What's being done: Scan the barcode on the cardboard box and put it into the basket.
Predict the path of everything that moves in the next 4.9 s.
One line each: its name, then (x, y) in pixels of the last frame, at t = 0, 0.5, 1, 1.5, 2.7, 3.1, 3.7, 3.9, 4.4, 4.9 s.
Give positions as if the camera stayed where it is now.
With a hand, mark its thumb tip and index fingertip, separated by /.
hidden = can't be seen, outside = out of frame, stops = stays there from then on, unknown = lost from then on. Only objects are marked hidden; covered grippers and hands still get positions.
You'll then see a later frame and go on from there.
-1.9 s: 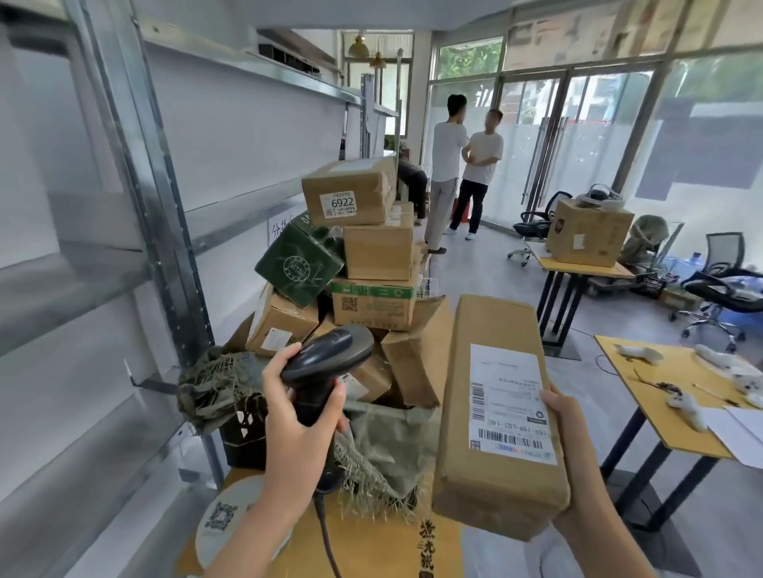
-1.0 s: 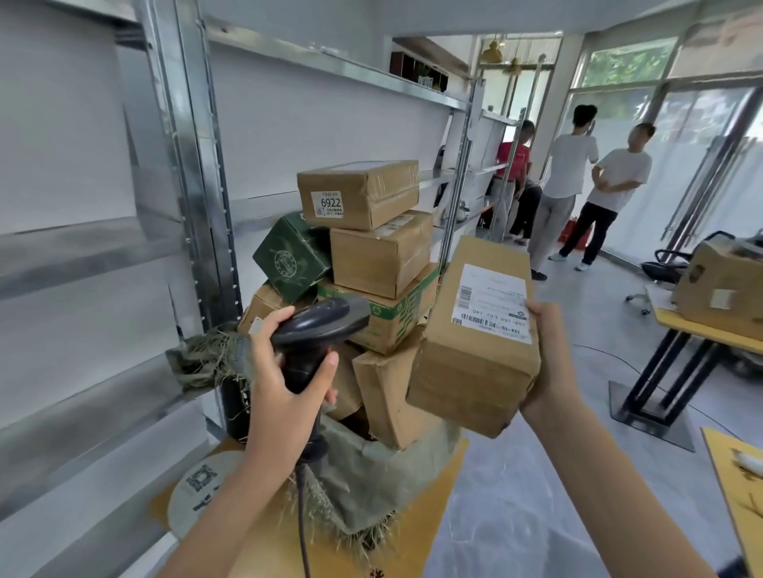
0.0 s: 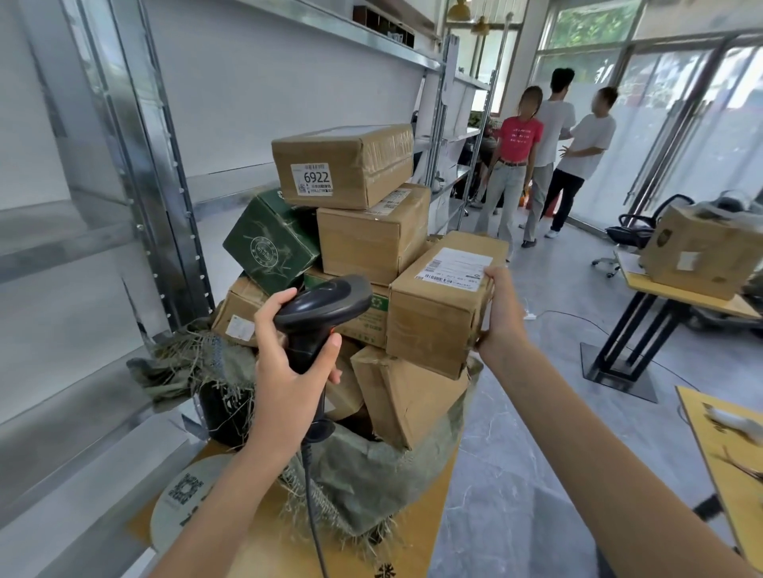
black barcode scanner: (315, 328) (313, 329) (322, 328) (324, 324) (335, 326) (344, 315) (340, 368) (317, 375) (225, 415) outside
long cardboard box with white shipping label: (445, 300) (444, 299) (443, 299) (444, 299) (443, 302) (444, 302) (451, 304) (453, 304) (427, 313) hidden
left hand: (330, 337)/(299, 292) (328, 341)/(296, 295) (338, 339)/(307, 293) (341, 335)/(312, 290) (350, 335)/(320, 290) (359, 325)/(334, 279) (354, 375)/(322, 337) (335, 385)/(298, 346) (249, 422)/(205, 384) outside
right hand: (480, 270)/(472, 273) (478, 269)/(463, 274) (479, 262)/(462, 267) (481, 259)/(463, 267) (474, 255)/(471, 268) (481, 256)/(478, 266) (494, 254)/(507, 256) (484, 260)/(504, 256) (393, 320)/(448, 258) outside

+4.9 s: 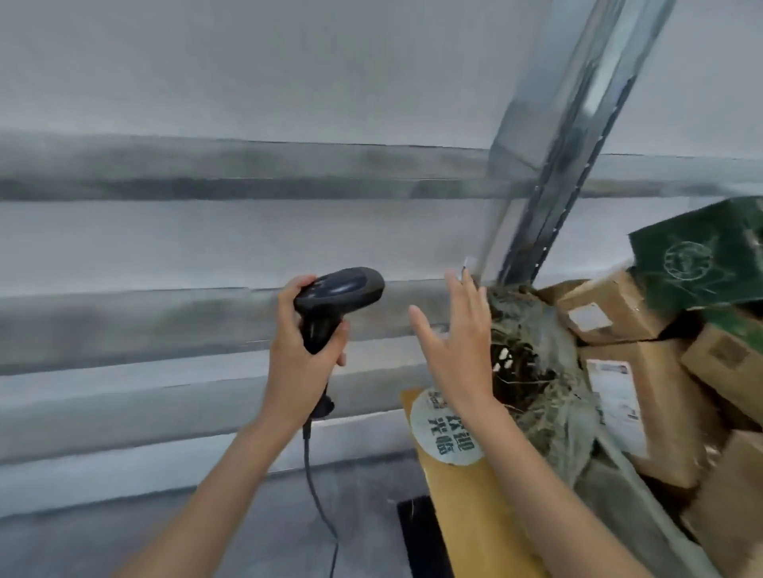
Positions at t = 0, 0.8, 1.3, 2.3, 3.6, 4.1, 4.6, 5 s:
black barcode scanner: (329, 311) outside outside outside outside outside (1, 340) (6, 337)
narrow cardboard box with handwritten label: hidden outside outside outside (42, 404) (86, 380) (89, 362) (109, 362)
left hand: (344, 323)/(320, 280) outside outside outside outside outside (17, 349)/(12, 313) (30, 346)/(15, 310)
right hand: (412, 308)/(447, 271) outside outside outside (2, 398)/(78, 364) (18, 374)/(136, 357) (66, 360)/(114, 333) (95, 363)/(125, 341)

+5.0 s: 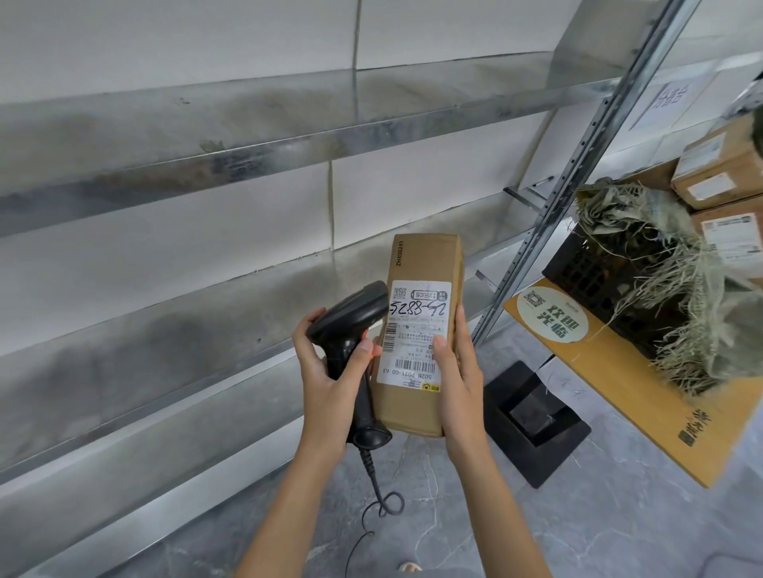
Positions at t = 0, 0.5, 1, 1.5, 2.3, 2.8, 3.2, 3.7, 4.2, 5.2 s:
black barcode scanner: (345, 338) (347, 349) (347, 360) (356, 378) (353, 382) (356, 388) (362, 369) (507, 290) (588, 275) (646, 181)
narrow cardboard box with handwritten label: (417, 334) (418, 339) (440, 310) (465, 301) (469, 310) (476, 310) (490, 323) (619, 348) (664, 354) (710, 283)
left hand: (376, 338)/(336, 308) (372, 350)/(332, 314) (373, 367)/(336, 324) (369, 394)/(347, 348) (369, 398)/(346, 351) (368, 402)/(350, 353) (373, 384)/(355, 340) (511, 308)/(510, 259) (593, 292)/(597, 242) (649, 199)/(656, 149)
right hand: (434, 334)/(458, 303) (433, 340)/(459, 306) (450, 319)/(487, 287) (458, 318)/(506, 288) (460, 324)/(508, 296) (467, 325)/(513, 298) (489, 332)/(533, 308) (630, 356)/(677, 344) (679, 358)/(736, 349) (741, 283)/outside

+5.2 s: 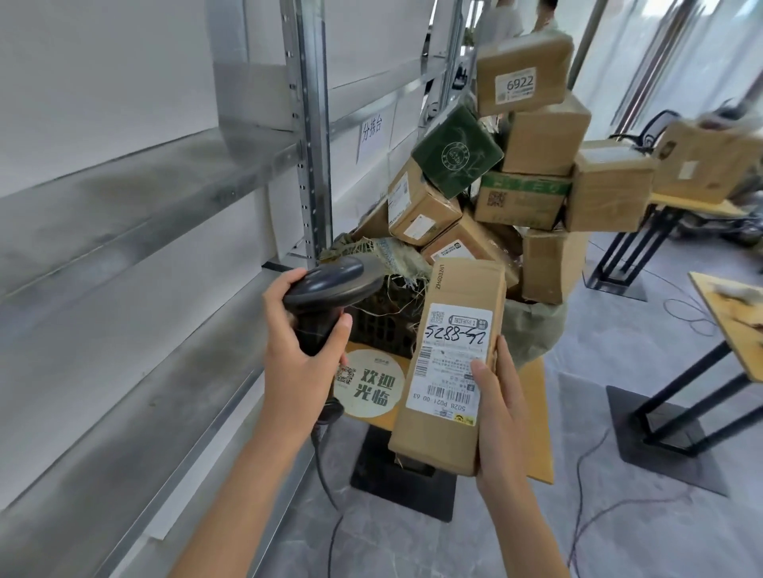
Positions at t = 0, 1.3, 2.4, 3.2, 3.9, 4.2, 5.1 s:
black barcode scanner: (325, 307) (560, 127) (532, 122) (464, 134) hidden hidden hidden
narrow cardboard box with handwritten label: (451, 364) (665, 113) (625, 130) (667, 119) hidden hidden hidden
left hand: (344, 319)/(310, 274) (567, 138)/(560, 83) (540, 135)/(530, 86) (473, 152)/(455, 95) unknown
right hand: (472, 362)/(498, 330) (669, 76)/(674, 96) (639, 74)/(643, 85) (504, 64)/(503, 26) unknown

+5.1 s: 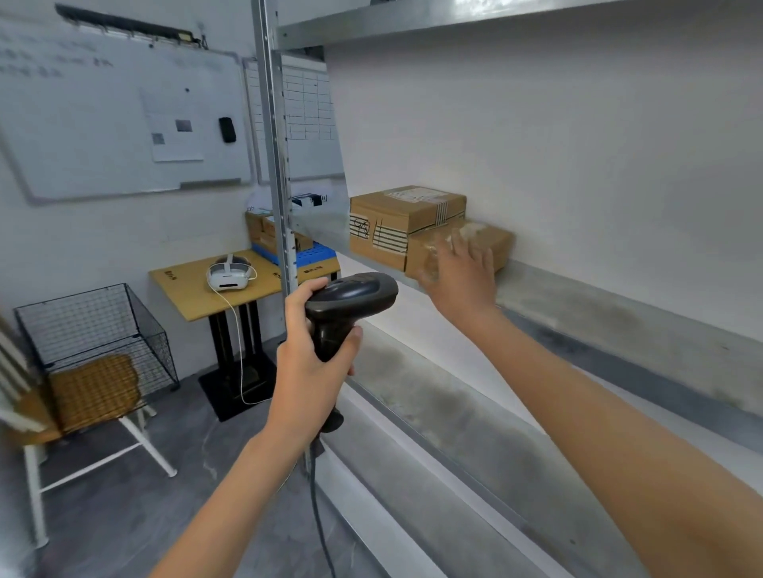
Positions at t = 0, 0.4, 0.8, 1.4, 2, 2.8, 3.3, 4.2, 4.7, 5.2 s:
black barcode scanner: (342, 315) (360, 274) (389, 258) (373, 324) (356, 417) (346, 394) (361, 388) (360, 393) (396, 391) outside
small taped cardboard box with red sticker: (467, 249) (467, 251) (501, 287) (466, 373) (416, 477) (435, 464) (435, 452) (434, 458) (484, 499) outside
left hand: (356, 328)/(332, 279) (371, 288)/(350, 245) (401, 270)/(382, 233) (383, 336)/(367, 300) (367, 429)/(360, 393) (342, 415)/(352, 369) (348, 405)/(363, 369) (344, 407)/(362, 373) (389, 410)/(400, 366) outside/(663, 543)
right hand: (420, 270)/(437, 237) (405, 259)/(432, 246) (451, 242)/(503, 234) (421, 334)/(483, 311) (406, 455)/(457, 451) (418, 439)/(464, 426) (414, 423)/(458, 407) (416, 430)/(460, 414) (466, 469)/(519, 459) outside

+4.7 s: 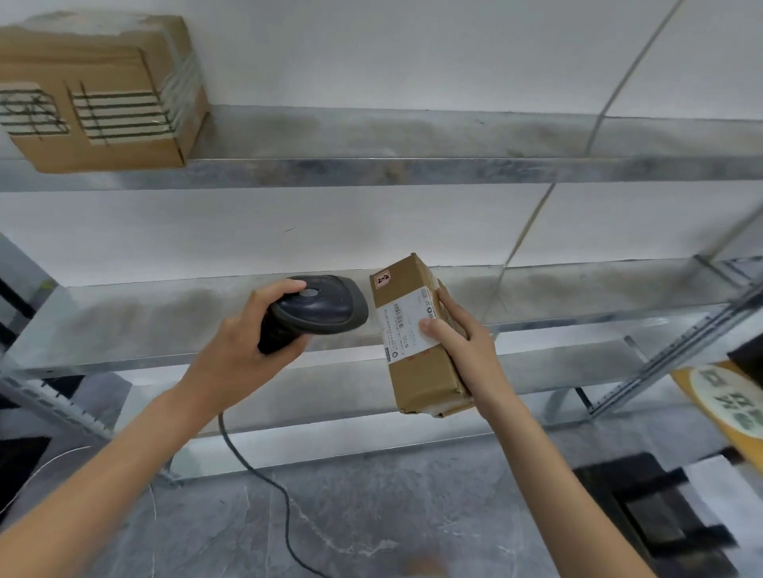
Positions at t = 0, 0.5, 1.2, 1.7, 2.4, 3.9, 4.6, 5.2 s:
black barcode scanner: (310, 312) (580, 287) outside outside outside outside outside outside
small taped cardboard box with red sticker: (421, 336) (705, 385) outside outside outside outside outside hidden
left hand: (308, 337)/(304, 280) (568, 316)/(581, 257) outside outside outside outside outside outside
right hand: (425, 322)/(433, 286) (691, 366)/(702, 337) outside outside outside outside outside outside

